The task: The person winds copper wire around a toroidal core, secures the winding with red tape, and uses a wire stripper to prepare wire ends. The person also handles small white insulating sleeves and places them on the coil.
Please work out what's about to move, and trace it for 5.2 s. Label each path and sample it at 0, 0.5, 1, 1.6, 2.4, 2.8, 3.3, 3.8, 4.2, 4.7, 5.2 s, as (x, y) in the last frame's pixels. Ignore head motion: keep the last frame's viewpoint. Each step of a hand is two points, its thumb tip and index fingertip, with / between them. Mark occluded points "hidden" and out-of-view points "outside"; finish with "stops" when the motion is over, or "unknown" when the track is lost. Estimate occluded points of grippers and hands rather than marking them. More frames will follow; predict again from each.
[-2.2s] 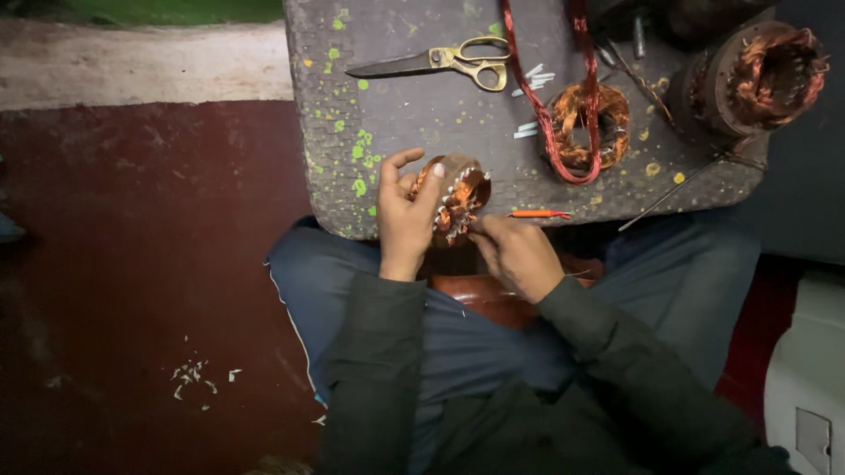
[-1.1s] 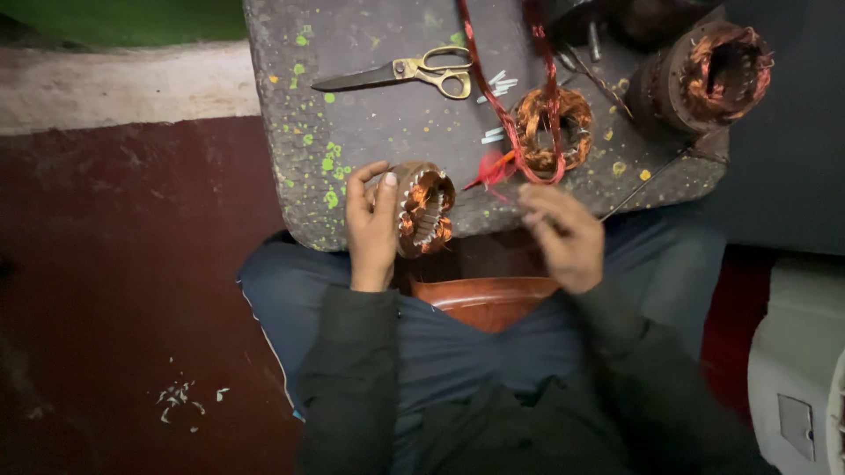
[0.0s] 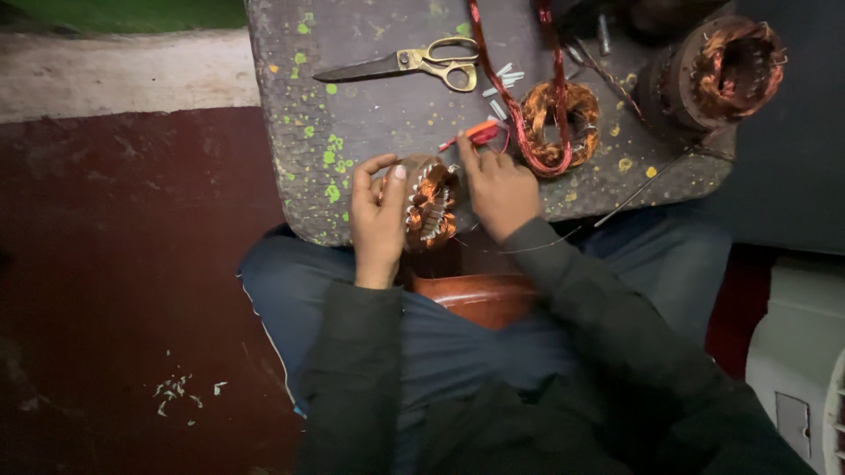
small copper-wound stator with white slot insulation: (422, 203) (420, 205) (427, 202) (436, 203) (438, 200) (438, 202) (445, 203) (467, 193) (478, 184) (464, 178) (462, 178)
orange tester with red lead and probe: (473, 133) (474, 138) (560, 197) (548, 270) (474, 226) (467, 221) (475, 222) (532, 287) (502, 258) (489, 236) (483, 236)
long loop of reddish copper wire: (523, 79) (523, 79) (530, 109) (519, 110) stops
left hand: (398, 174)/(392, 159) (393, 173)/(389, 160) (397, 171)/(393, 157) (425, 193)/(399, 158) (438, 196)/(422, 154) (438, 195)/(422, 155) (439, 196)/(427, 148) (484, 216)/(462, 155) (496, 181)/(467, 136) (489, 179)/(455, 135) (487, 184)/(454, 136)
right hand: (480, 173)/(466, 135) (478, 135)/(477, 124) (576, 193)/(558, 186) (546, 273)/(546, 259) (473, 224)/(466, 212) (471, 227)/(465, 215) (477, 231)/(472, 217) (521, 286)/(520, 267) (493, 257)/(492, 239) (472, 225)/(475, 214) (467, 228)/(485, 229)

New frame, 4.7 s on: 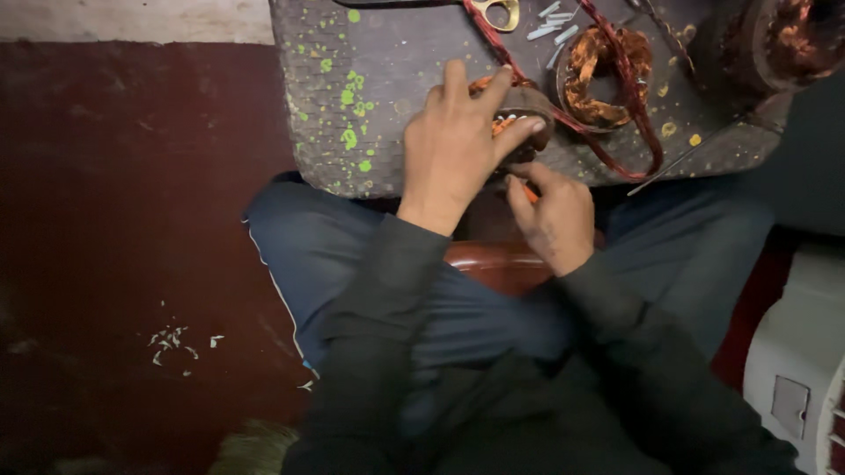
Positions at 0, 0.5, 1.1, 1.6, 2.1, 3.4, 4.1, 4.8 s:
small copper-wound stator with white slot insulation: (510, 121) (507, 122) (505, 116) (511, 120) (521, 128) (519, 106) stops
orange tester with red lead and probe: (528, 191) (520, 191) (520, 188) (521, 195) (621, 242) (620, 214) (589, 186) (607, 220)
left hand: (537, 124)/(504, 70) (534, 130)/(502, 72) (532, 123)/(499, 64) (533, 128)/(510, 66) (514, 150)/(527, 90) (599, 214)/(606, 194) (584, 185)/(570, 174) (617, 231)/(600, 201)
right hand: (509, 179)/(512, 167) (502, 182)/(520, 185) (503, 179)/(512, 172) (507, 186)/(512, 172) (643, 238)/(611, 230) (609, 224)/(591, 217) (600, 195)/(598, 184) (623, 230)/(631, 214)

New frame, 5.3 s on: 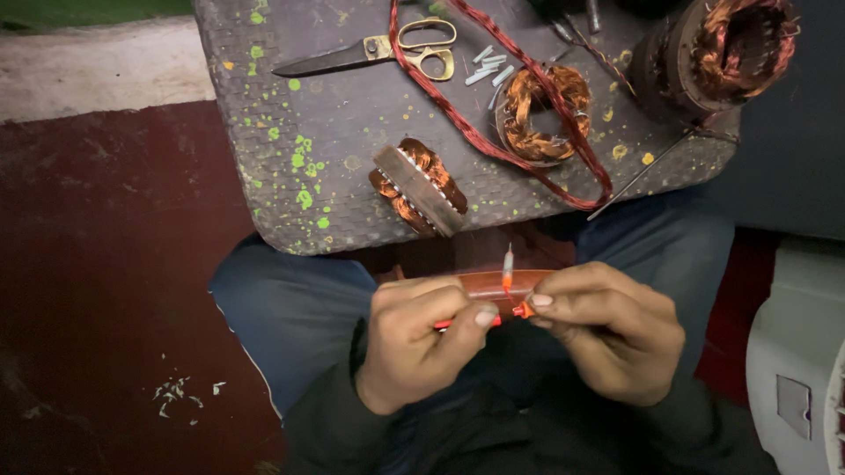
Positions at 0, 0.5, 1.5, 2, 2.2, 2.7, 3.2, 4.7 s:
orange tester with red lead and probe: (524, 310) (579, 317) (591, 313) (584, 352) (582, 363) (587, 346) (587, 349) (561, 326)
left hand: (490, 306)/(479, 318) (509, 334)/(506, 307) (502, 321)/(529, 309) (499, 339)/(509, 331) (496, 336)/(507, 327) (496, 331)/(509, 321) (507, 342)/(520, 329) (515, 319)/(530, 311)
right hand: (538, 317)/(546, 300) (589, 326)/(583, 302) (617, 314)/(578, 302) (598, 366)/(586, 333) (591, 385)/(587, 346) (597, 357)/(591, 330) (590, 359)/(585, 330) (558, 331)/(558, 312)

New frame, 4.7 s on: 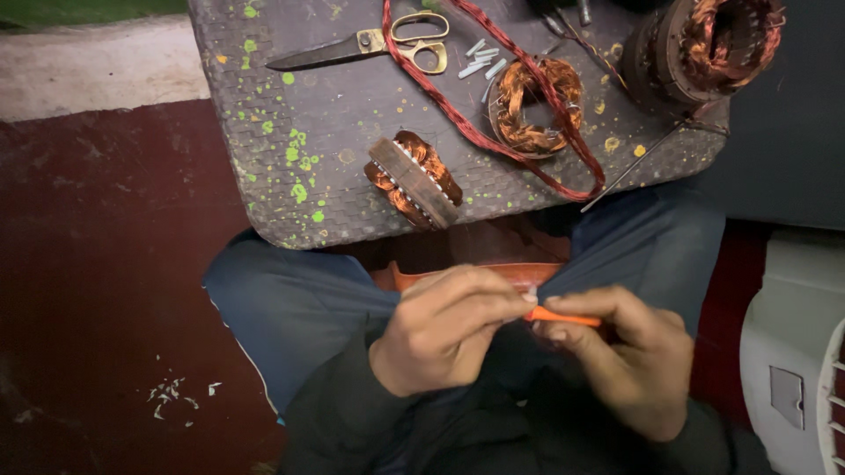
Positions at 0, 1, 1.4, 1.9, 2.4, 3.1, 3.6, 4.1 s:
orange tester with red lead and probe: (557, 317) (537, 309) (541, 313) (542, 305) (538, 303) (545, 307) (555, 315) (541, 301)
left hand: (511, 310)/(526, 301) (516, 312)/(524, 294) (528, 319)/(521, 299) (527, 329)/(534, 280) (536, 335)/(542, 271) (542, 311)/(537, 288) (543, 314)/(537, 294) (535, 298)/(537, 292)
right hand: (554, 322)/(554, 303) (550, 318)/(543, 302) (544, 320)/(555, 309) (563, 312)/(546, 298) (564, 312)/(550, 298) (567, 317)/(551, 300) (564, 321)/(558, 300) (565, 282)/(537, 314)

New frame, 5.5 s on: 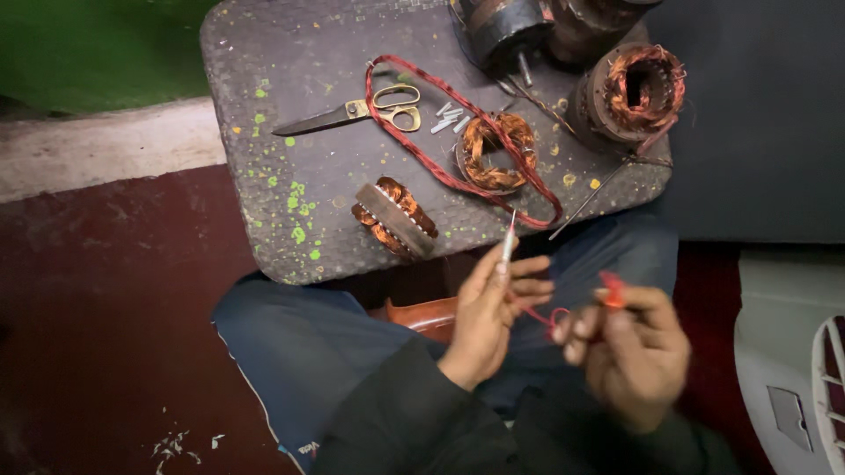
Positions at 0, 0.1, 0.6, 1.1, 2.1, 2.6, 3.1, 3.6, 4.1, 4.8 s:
small copper-wound stator with white slot insulation: (395, 219) (395, 219) (395, 219) (395, 219) (424, 204) (425, 211) (404, 221) (392, 221) (424, 207) (426, 203)
orange tester with red lead and probe: (613, 298) (576, 288) (580, 262) (577, 239) (564, 131) (575, 158) stops
long loop of reddish copper wire: (463, 142) (463, 142) (463, 142) (463, 142) (463, 142) (463, 142) (463, 142) (463, 142) (460, 126) (447, 143)
left hand: (501, 268)/(515, 244) (503, 271)/(517, 244) (511, 288)/(531, 265) (535, 290)/(531, 262) (393, 211)/(370, 214) (400, 220)/(371, 197) (371, 224)/(350, 199) (367, 223)/(343, 195) (425, 212)/(379, 179) (469, 195)/(471, 173)
right hand: (620, 315)/(608, 294) (584, 304)/(580, 288) (582, 273)/(584, 264) (583, 248)/(574, 241) (580, 130)/(584, 119) (600, 163)/(599, 146) (508, 254)/(503, 239) (519, 197)/(511, 183) (513, 137)/(526, 119) (516, 146)/(527, 118)

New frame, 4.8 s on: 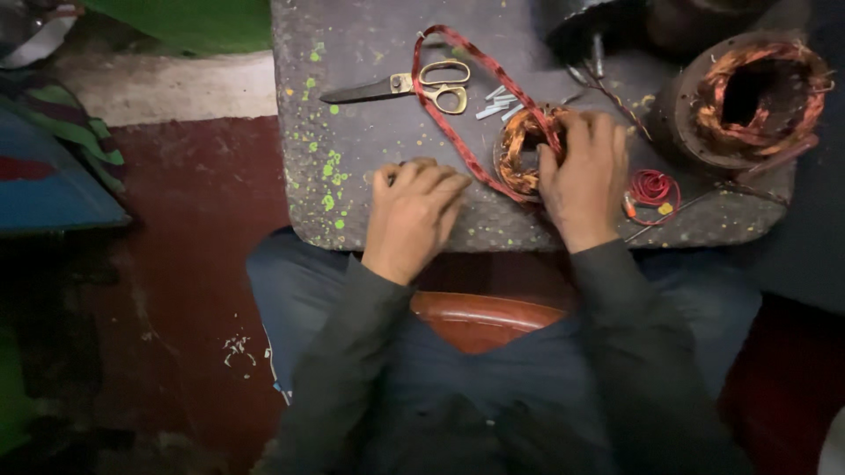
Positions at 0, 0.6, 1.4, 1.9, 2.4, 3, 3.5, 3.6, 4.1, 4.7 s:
small copper-wound stator with white slot insulation: (420, 201) (411, 215) stops
long loop of reddish copper wire: (495, 125) (499, 134) (524, 112) (548, 180) (569, 299) (553, 358) (541, 310) (546, 300) (561, 366) (492, 332)
left hand: (462, 203)/(465, 178) (218, 180)/(233, 169) unknown
right hand: (546, 149)/(562, 117) (549, 159)/(560, 149) (567, 212)/(565, 198) (609, 331)/(606, 325) (641, 396)/(617, 398) outside outside outside outside (474, 361)/(457, 341)

